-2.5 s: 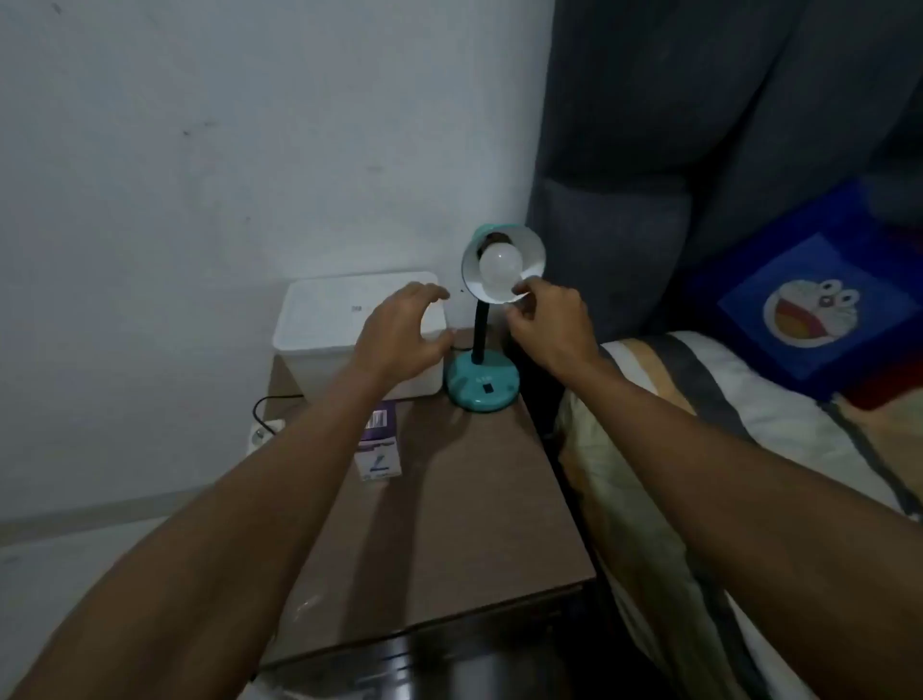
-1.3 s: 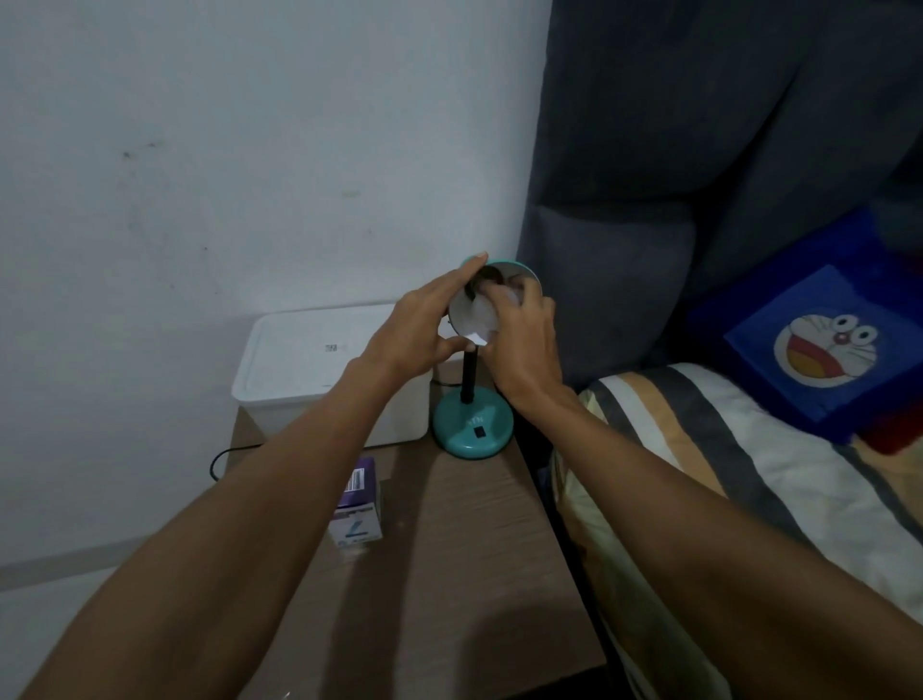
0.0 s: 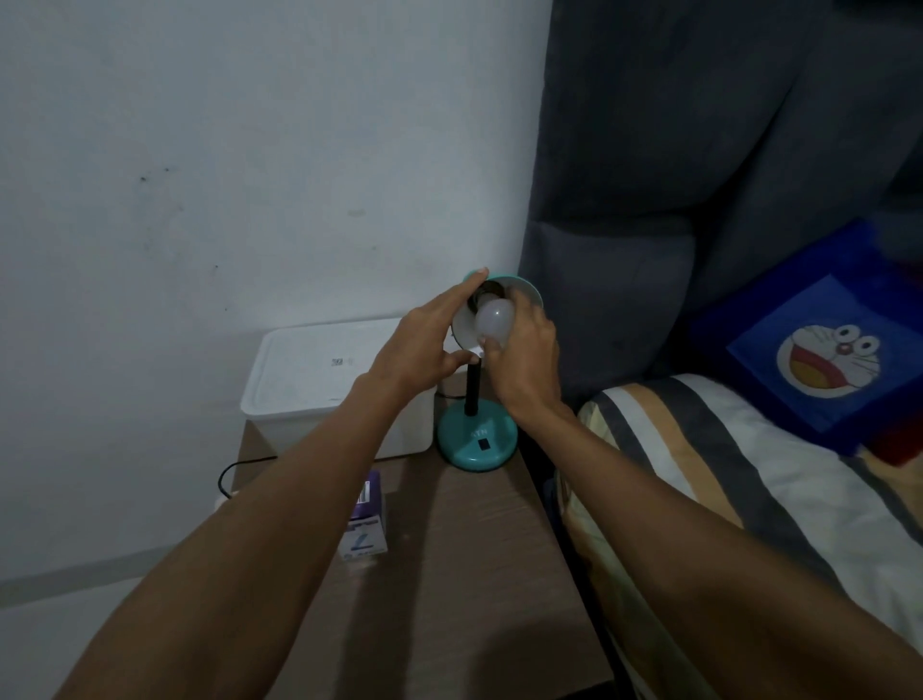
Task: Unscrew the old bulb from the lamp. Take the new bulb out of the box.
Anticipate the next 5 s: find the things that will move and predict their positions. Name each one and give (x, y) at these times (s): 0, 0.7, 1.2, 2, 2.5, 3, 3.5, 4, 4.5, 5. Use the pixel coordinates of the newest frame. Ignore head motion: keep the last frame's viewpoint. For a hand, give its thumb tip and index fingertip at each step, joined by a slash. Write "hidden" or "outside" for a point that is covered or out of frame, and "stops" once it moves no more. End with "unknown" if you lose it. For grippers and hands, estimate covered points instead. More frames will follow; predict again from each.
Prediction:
small white light bulb: (493, 318) (490, 314) (492, 314) (493, 317) (487, 321) (489, 365) (429, 478) (412, 512) hidden hidden
left hand: (485, 361)/(480, 273) (483, 360)/(482, 272) (483, 360)/(480, 272) (481, 360)/(481, 274) (479, 357)/(477, 274) (452, 396)/(419, 304) (375, 528)/(334, 450) (366, 538)/(334, 472) stops
right hand: (484, 337)/(504, 292) (489, 338)/(498, 289) (489, 335)/(504, 287) (480, 328)/(492, 291) (480, 340)/(491, 290) (480, 376)/(499, 328) (443, 472)/(462, 427) (428, 490)/(443, 486) (377, 480)/(374, 448) (360, 508)/(349, 488)

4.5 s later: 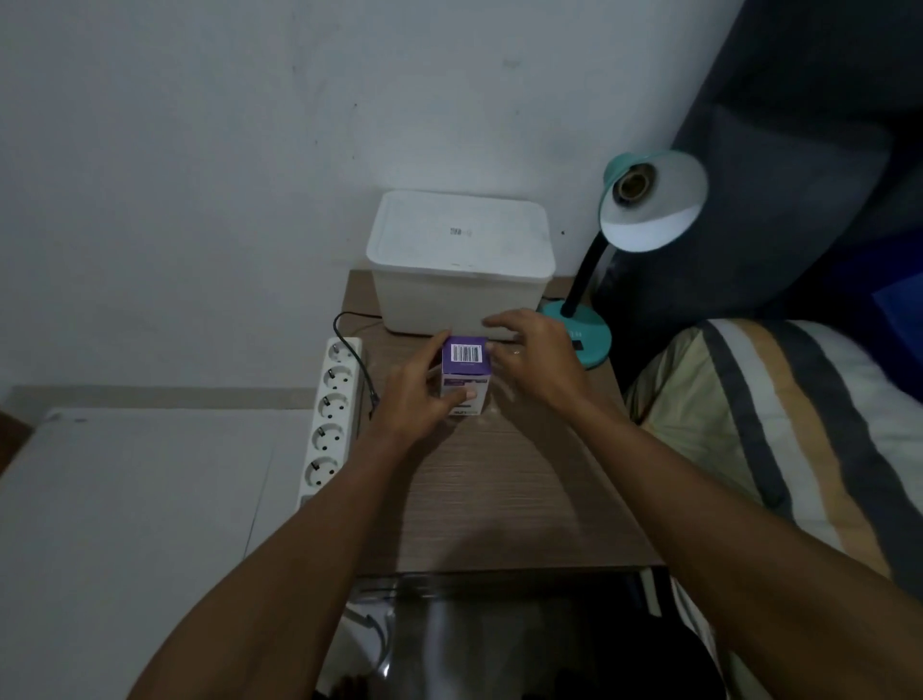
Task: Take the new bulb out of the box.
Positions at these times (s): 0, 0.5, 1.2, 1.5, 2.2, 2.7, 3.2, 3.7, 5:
large white light bulb: hidden hidden (468, 362) (465, 363) (471, 353) (491, 324) (510, 379) (508, 404) (670, 285)
left hand: (471, 395)/(446, 331) (470, 394)/(444, 328) (466, 391)/(444, 330) (463, 394)/(442, 324) (466, 395)/(439, 324) (468, 399)/(443, 325) (470, 396)/(440, 323) (469, 398)/(441, 326) (620, 288)/(602, 194)
right hand: (490, 346)/(490, 317) (470, 368)/(460, 350) (488, 295)/(499, 294) (469, 351)/(474, 337) (469, 350)/(467, 329) (508, 271)/(504, 253) (500, 296)/(481, 320) (474, 355)/(478, 347) (674, 247)/(661, 255)

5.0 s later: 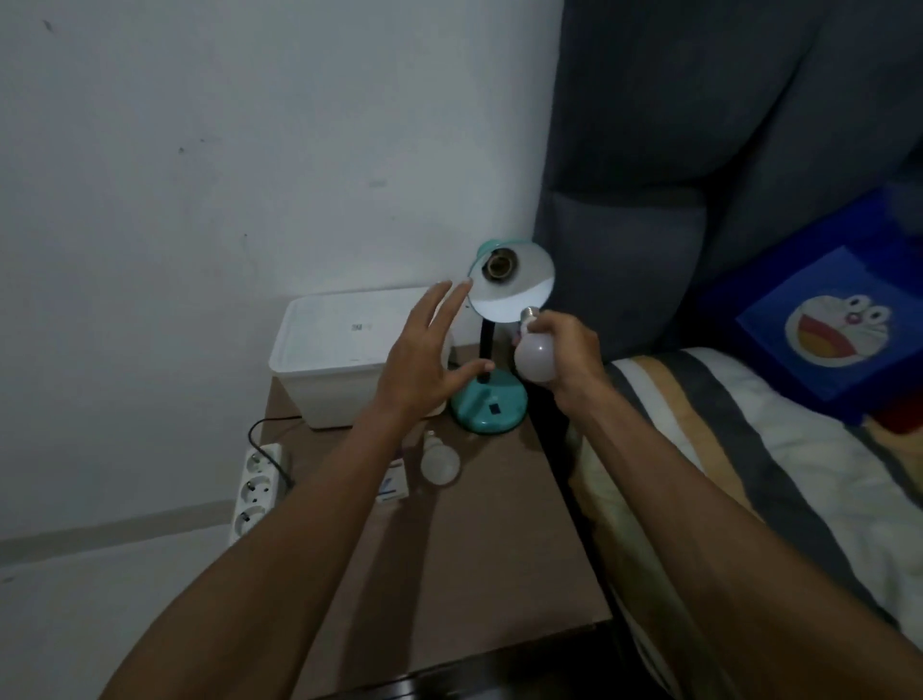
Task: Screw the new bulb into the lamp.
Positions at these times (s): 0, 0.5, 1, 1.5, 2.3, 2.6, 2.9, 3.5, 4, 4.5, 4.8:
large white light bulb: (535, 351) (516, 297) (512, 284) stops
left hand: (492, 362)/(459, 283) (504, 322)/(486, 244) (496, 320)/(485, 244) stops
right hand: (522, 322)/(522, 326) (496, 313)/(527, 281) (506, 304)/(517, 260) (499, 278)/(523, 262) (498, 295)/(519, 262) (505, 273)/(530, 262) (500, 287)/(529, 260) (510, 269)/(534, 263) (505, 272)/(531, 261) (497, 279)/(528, 259) (495, 280)/(520, 258)

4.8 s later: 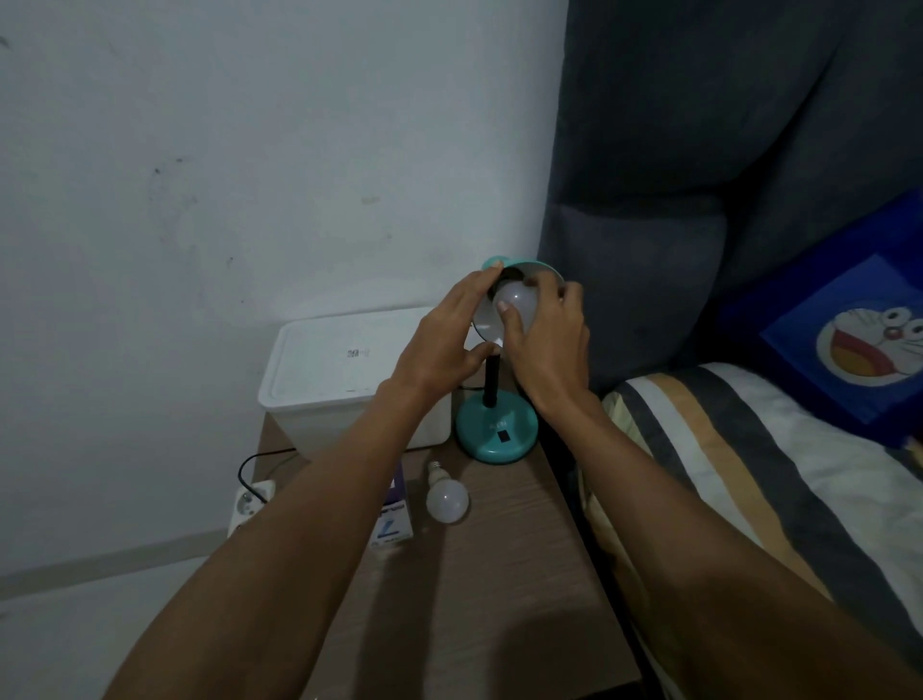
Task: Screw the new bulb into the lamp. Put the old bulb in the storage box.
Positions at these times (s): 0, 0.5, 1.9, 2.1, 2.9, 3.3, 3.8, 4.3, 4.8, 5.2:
white storage box lid: (353, 355) (353, 355) (353, 355) (353, 355) (353, 355) (353, 355) (351, 355) (343, 340) (332, 439) (386, 624)
left hand: (499, 343)/(491, 268) (499, 344)/(492, 268) (496, 341)/(486, 267) (492, 344)/(485, 269) (495, 347)/(489, 267) (402, 356)/(338, 280) (336, 411)/(291, 364) (324, 396)/(275, 349) (301, 534)/(228, 444) outside/(275, 649)
right hand: (502, 303)/(529, 278) (501, 302)/(527, 281) (504, 298)/(532, 277) (499, 307)/(534, 292) (506, 298)/(541, 282) (382, 298)/(418, 259) (368, 403)/(422, 354) (364, 392)/(416, 329) (369, 527)/(435, 424) outside/(498, 582)

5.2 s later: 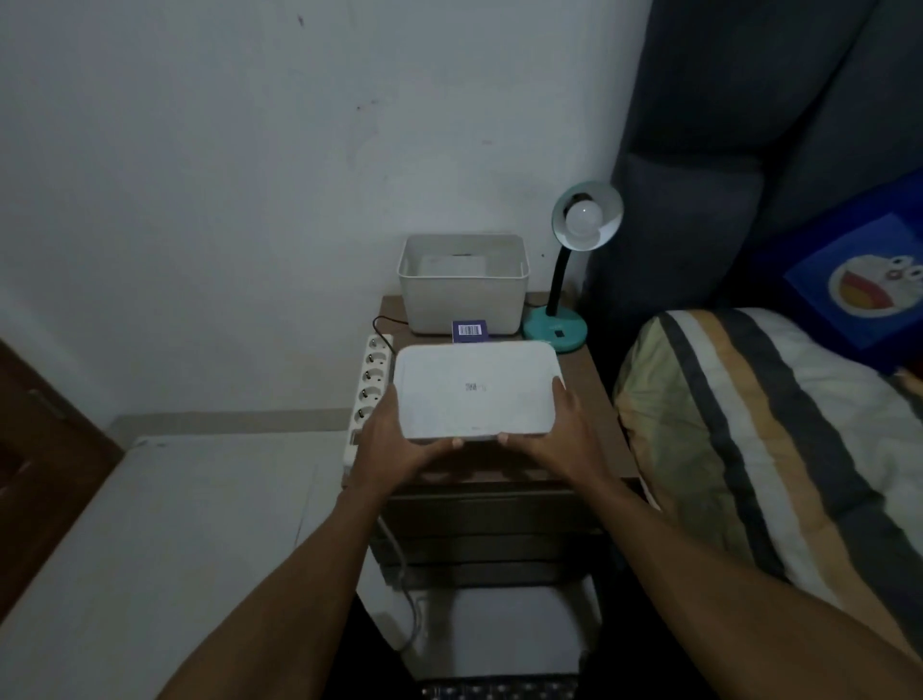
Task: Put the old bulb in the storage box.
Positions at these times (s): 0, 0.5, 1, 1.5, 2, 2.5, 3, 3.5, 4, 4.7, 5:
small white light bulb: (513, 360) (513, 360) (515, 358) (515, 352) (490, 249) (457, 271) (456, 271) (456, 271) (456, 271) hidden hidden
white storage box lid: (476, 388) (481, 435) (482, 437) (482, 437) (482, 437) (482, 437) (482, 437) (483, 435) (486, 441) (464, 283) (459, 254)
left hand: (464, 440)/(413, 382) (472, 477)/(412, 425) (435, 313)/(400, 299) (452, 272)/(416, 251) (453, 272)/(409, 250) (453, 272)/(402, 251) (439, 280)/(394, 265) (465, 406)/(429, 387) (472, 448)/(420, 419) (448, 298)/(405, 281) (445, 258)/(407, 255)
right hand: (497, 439)/(550, 377) (504, 468)/(555, 427) (511, 361)/(523, 349) (507, 350)/(517, 338) (491, 261)/(498, 242) (466, 272)/(467, 261) (489, 261)/(491, 248) (528, 402)/(536, 390) (533, 441)/(552, 419) (511, 287)/(531, 266) (496, 257)/(518, 242)

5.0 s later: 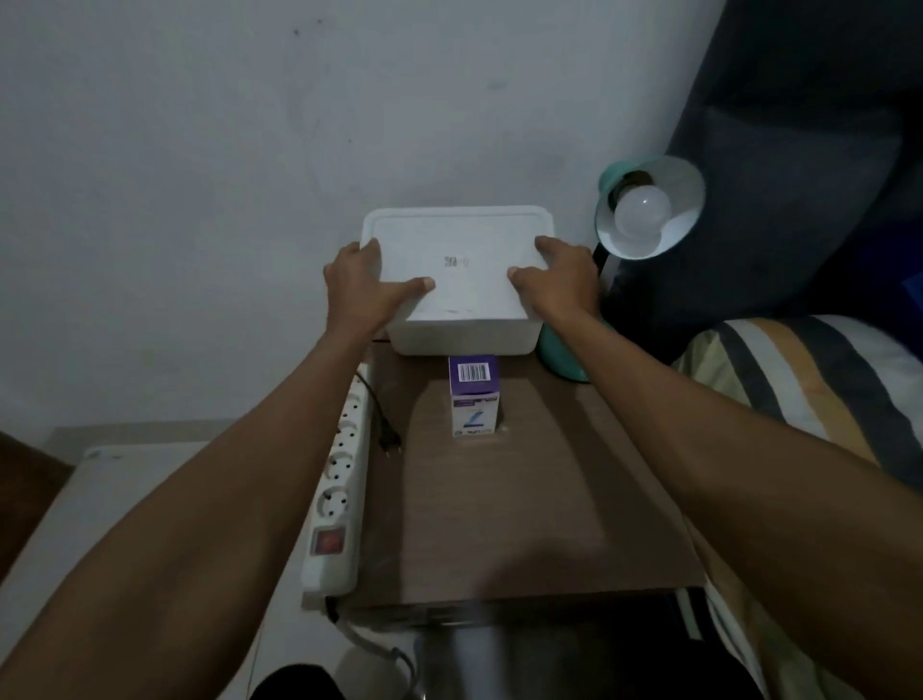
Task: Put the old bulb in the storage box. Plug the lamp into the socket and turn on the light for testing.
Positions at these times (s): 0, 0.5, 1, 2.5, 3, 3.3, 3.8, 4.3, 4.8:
black lamp plug with cord: (388, 437) (388, 437) (388, 437) (342, 392) (340, 405) stops
left hand: (438, 279)/(382, 263) (445, 259)/(409, 262) (406, 262)/(374, 255) (367, 450)/(335, 395) (367, 448)/(338, 396) (366, 448)/(336, 395) (365, 447)/(333, 399) (421, 484)/(396, 430) (582, 424)/(568, 389)
right hand: (510, 267)/(540, 241) (510, 260)/(523, 252) (490, 239)/(503, 225) (348, 385)/(346, 379) (340, 404)/(335, 398) (341, 406)/(339, 404) (339, 407)/(339, 406) (447, 479)/(452, 460) (609, 416)/(608, 414)

